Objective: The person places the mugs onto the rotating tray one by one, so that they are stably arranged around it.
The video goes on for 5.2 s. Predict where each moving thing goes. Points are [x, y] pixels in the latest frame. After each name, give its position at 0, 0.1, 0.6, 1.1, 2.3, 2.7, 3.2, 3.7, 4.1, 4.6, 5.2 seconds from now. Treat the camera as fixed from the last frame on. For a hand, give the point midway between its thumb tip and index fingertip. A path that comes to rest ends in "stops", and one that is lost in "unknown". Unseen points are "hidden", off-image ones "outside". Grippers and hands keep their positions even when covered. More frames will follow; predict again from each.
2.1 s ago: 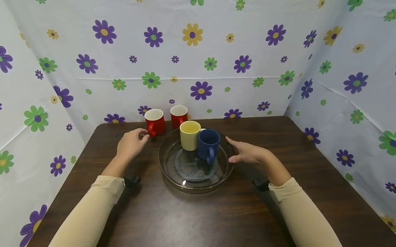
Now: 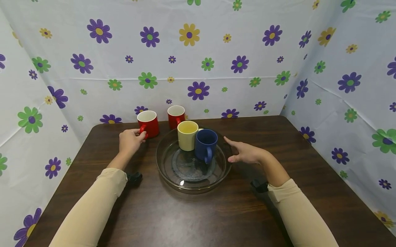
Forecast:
red mug with white inside: [148, 124] [148, 124] [147, 123] [146, 120] [151, 121] [152, 121] [154, 122] [156, 124] [157, 128] [159, 129] [162, 131]
left hand: [143, 132] [142, 132] [140, 131] [137, 129] [140, 130] [141, 131] [141, 131] [143, 134] [144, 137] [146, 138] [147, 141]

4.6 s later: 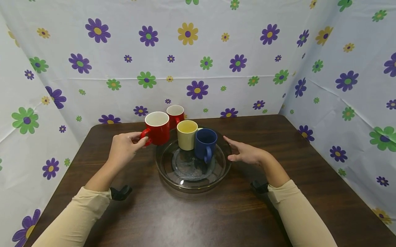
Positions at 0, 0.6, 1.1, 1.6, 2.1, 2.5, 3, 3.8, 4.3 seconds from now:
red mug with white inside: [158, 128] [161, 130] [166, 133] [172, 138] [179, 144] [184, 149] [188, 154] stops
left hand: [145, 138] [146, 140] [150, 142] [155, 146] [162, 151] [166, 156] [171, 160] [170, 163] [171, 163]

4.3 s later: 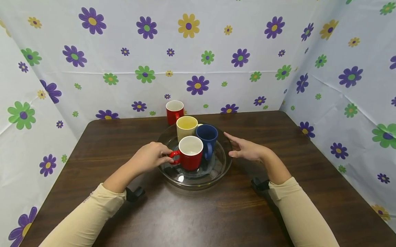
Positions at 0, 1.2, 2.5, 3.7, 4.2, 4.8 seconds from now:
left hand: [172, 161] [176, 160] [155, 139] [147, 135] [143, 131] [148, 126]

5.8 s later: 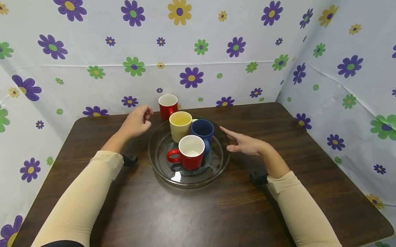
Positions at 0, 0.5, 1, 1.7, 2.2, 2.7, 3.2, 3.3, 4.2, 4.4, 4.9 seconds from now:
red mug with white inside: [168, 106] [168, 106] [168, 106] [163, 108] [159, 108] stops
left hand: [147, 118] [157, 114] [164, 116] [150, 117] [142, 115] [144, 113] [144, 116] [144, 116] [144, 116] [144, 115] [143, 113]

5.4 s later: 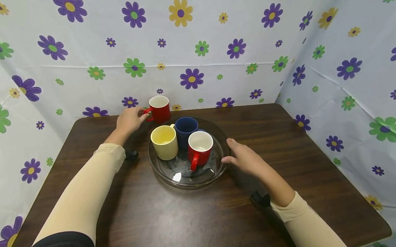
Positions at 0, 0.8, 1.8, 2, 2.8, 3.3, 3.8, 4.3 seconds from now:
red mug with white inside: [160, 109] [159, 110] [154, 115] [149, 115] [138, 111] [139, 108] [145, 110] [156, 119]
left hand: [145, 113] [146, 116] [138, 116] [133, 117] [120, 113] [119, 110] [124, 111] [134, 120]

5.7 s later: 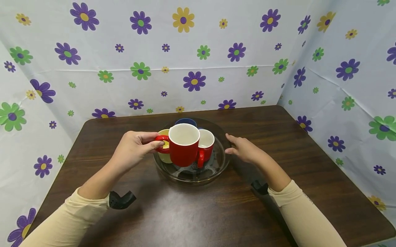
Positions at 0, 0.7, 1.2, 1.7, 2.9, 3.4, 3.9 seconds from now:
red mug with white inside: [184, 145] [186, 152] [186, 156] [186, 159] [182, 160] [183, 162] [185, 162]
left hand: [162, 142] [164, 149] [166, 152] [167, 153] [162, 157] [163, 163] [163, 163]

